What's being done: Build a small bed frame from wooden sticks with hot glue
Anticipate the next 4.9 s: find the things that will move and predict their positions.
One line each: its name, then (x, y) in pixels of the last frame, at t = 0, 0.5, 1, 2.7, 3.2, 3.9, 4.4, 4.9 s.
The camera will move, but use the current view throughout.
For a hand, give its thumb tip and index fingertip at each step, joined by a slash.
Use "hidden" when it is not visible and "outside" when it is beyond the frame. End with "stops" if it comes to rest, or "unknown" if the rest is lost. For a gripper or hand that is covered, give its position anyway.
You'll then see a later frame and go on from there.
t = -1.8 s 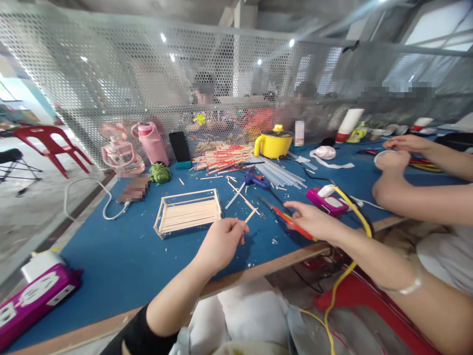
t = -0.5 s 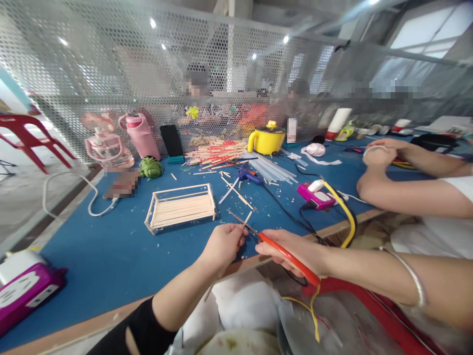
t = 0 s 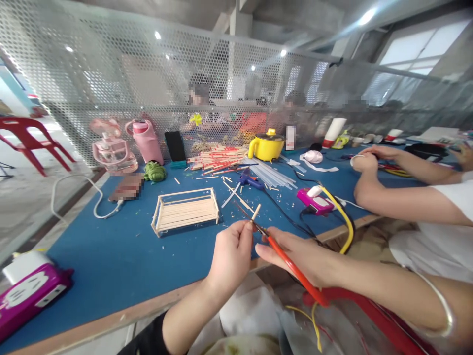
red and yellow handled scissors: (276, 248) (272, 235) (269, 216) (259, 210) stops
thin wooden stick: (250, 223) (239, 236) (227, 251) (249, 193) (204, 200) stops
wooden stick bed frame: (187, 212) (187, 212) (187, 212) (192, 206) (202, 211) stops
left hand: (252, 223)/(259, 235) (244, 218)/(250, 230) (250, 247)/(268, 243) (173, 198)/(173, 197) (180, 206)/(181, 202) (179, 206)/(180, 207) stops
right hand: (264, 252)/(271, 254) (271, 246)/(276, 245) (256, 219)/(277, 224) (260, 188)/(264, 192) (224, 200)/(227, 204) (223, 198)/(227, 204) (227, 200)/(226, 204) (227, 201)/(225, 204)

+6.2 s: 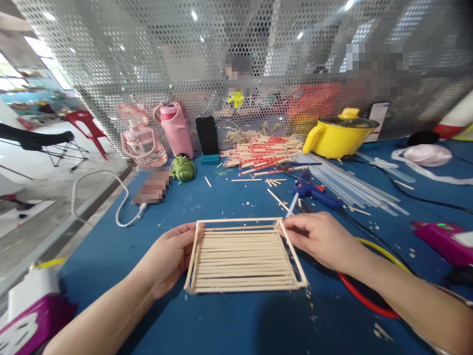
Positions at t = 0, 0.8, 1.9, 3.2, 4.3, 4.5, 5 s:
red and yellow handled scissors: (358, 271) (358, 271) (358, 271) hidden outside outside outside
thin wooden stick: (242, 228) (242, 227) (379, 323) outside outside outside hidden
wooden stick bed frame: (243, 257) (244, 256) (227, 248) stops
left hand: (208, 229)/(210, 231) (206, 229)/(206, 231) (270, 343)/(268, 290) outside outside unknown
right hand: (284, 231)/(278, 237) (283, 227)/(279, 234) outside unknown

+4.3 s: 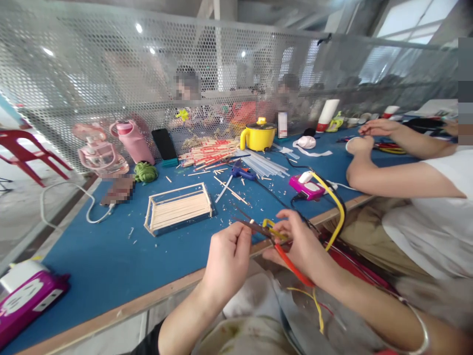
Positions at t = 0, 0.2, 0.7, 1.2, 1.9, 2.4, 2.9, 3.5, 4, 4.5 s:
red and yellow handled scissors: (278, 244) (283, 255) (279, 259) (278, 262) (269, 211) (246, 200) stops
thin wooden stick: (249, 228) (254, 233) hidden hidden (217, 261) (179, 225) (232, 189) (190, 193) stops
wooden stick bed frame: (179, 209) (179, 209) (179, 209) (179, 209) (179, 209) (179, 209) (179, 209) (185, 205) (189, 205) (190, 205)
left hand: (250, 227)/(252, 245) (254, 234)/(259, 251) (251, 236)/(257, 250) (248, 239)/(252, 257) (241, 255)/(259, 251) (226, 230)/(229, 228) (150, 196)/(151, 201) (165, 200)/(166, 197) (165, 200)/(169, 201) (165, 201)/(168, 202)
right hand: (265, 253)/(271, 223) (268, 262)/(275, 257) (274, 267)/(270, 263) (272, 272)/(265, 266) (259, 218)/(278, 216) (221, 220)/(217, 230) (250, 184)/(251, 187) (212, 190)/(213, 194) stops

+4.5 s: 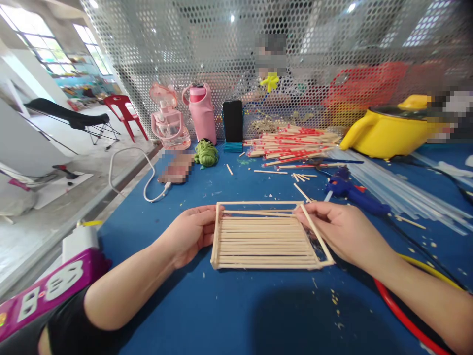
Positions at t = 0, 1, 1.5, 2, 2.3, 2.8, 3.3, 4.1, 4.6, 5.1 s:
thin wooden stick: (262, 213) (259, 216) (257, 216) (259, 214) (258, 215) (261, 215) (256, 214) (256, 214) (260, 212) (288, 250)
wooden stick bed frame: (266, 239) (262, 243) (261, 244) (265, 243) (265, 243) (266, 241) (260, 242) (260, 243) (260, 239) (259, 250)
left hand: (225, 210)/(229, 213) (231, 217)/(231, 220) (229, 221)/(232, 218) (222, 218)/(217, 211) (225, 221)/(214, 216) (227, 214)/(218, 217) (227, 215)/(218, 219) stops
right hand: (298, 213)/(295, 219) (297, 215)/(302, 221) (301, 219)/(296, 226) (300, 219)/(293, 219) (300, 217)/(289, 217) (303, 219)/(293, 220) (304, 219)/(300, 227) (305, 221)/(300, 231) (316, 209)/(312, 216) unknown

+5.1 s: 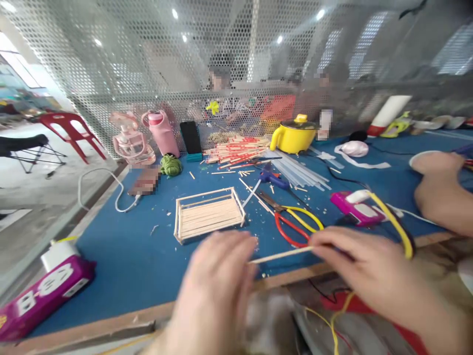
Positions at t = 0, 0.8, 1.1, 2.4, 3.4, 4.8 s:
red and yellow handled scissors: (287, 217) (304, 233) (326, 281) (329, 334) (318, 316) (293, 235)
thin wooden stick: (227, 216) (264, 258) (272, 262) (292, 292) hidden (281, 198)
left hand: (233, 261)/(238, 241) (267, 252)/(272, 269) (274, 257)/(279, 275) (291, 297)/(306, 310) (290, 290)/(298, 307) (167, 193)/(169, 192)

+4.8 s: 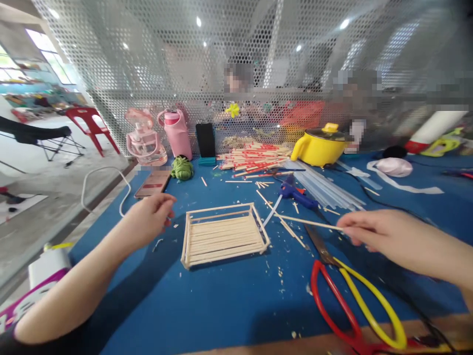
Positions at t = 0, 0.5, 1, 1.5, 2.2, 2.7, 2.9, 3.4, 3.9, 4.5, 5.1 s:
thin wooden stick: (312, 223) (228, 212) (228, 216) (228, 215) (227, 217) stops
wooden stick bed frame: (223, 236) (226, 235) (233, 236) (233, 237) (231, 240) (228, 244) (228, 244) (233, 240) (228, 245) stops
left hand: (176, 203)/(178, 201) (202, 221)/(201, 215) (199, 217)/(203, 216) (202, 219)/(203, 220) (203, 222)/(203, 223) (204, 224)/(204, 223) (203, 222)/(204, 224) (201, 224)/(207, 222) (204, 226)/(205, 225) stops
right hand: (350, 226)/(343, 235) (260, 214)/(261, 220) (252, 216)/(256, 222) (248, 215)/(254, 221) (255, 214)/(249, 213) (260, 218)/(249, 219) (258, 217)/(248, 217) (260, 218)/(248, 215) (262, 216)/(251, 216) (258, 219)/(249, 217) (262, 213)/(253, 213)

